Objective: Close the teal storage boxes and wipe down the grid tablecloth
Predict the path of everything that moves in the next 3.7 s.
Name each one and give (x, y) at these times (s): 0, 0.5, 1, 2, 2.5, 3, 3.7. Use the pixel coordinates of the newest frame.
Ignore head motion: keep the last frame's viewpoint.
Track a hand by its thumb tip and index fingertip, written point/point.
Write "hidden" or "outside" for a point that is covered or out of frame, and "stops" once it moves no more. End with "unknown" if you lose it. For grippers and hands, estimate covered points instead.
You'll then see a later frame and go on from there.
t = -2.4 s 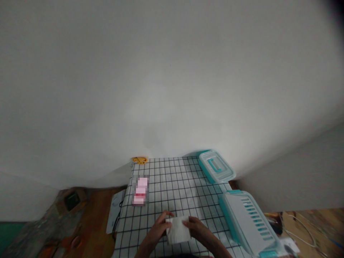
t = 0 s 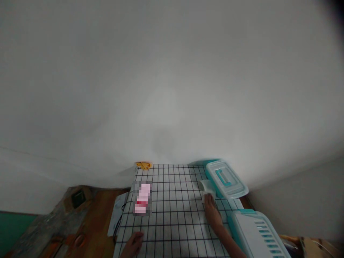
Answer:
white paper tissue: (207, 191) (208, 210) (205, 212) (200, 217) (191, 202) (174, 210) (192, 218)
right hand: (204, 202)/(201, 194) (211, 223)/(206, 210) unknown

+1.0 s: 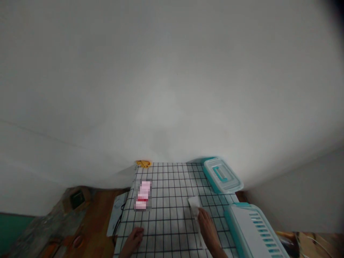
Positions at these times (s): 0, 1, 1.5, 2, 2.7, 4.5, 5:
white paper tissue: (203, 207) (198, 212) (190, 198) (173, 207) (190, 213) (145, 238) (130, 246)
left hand: (144, 232)/(143, 232) (144, 233)/(143, 232) (144, 231)/(143, 231) (146, 232)/(144, 232) (144, 234)/(144, 234) (145, 254)/(154, 245) (139, 252)/(147, 244)

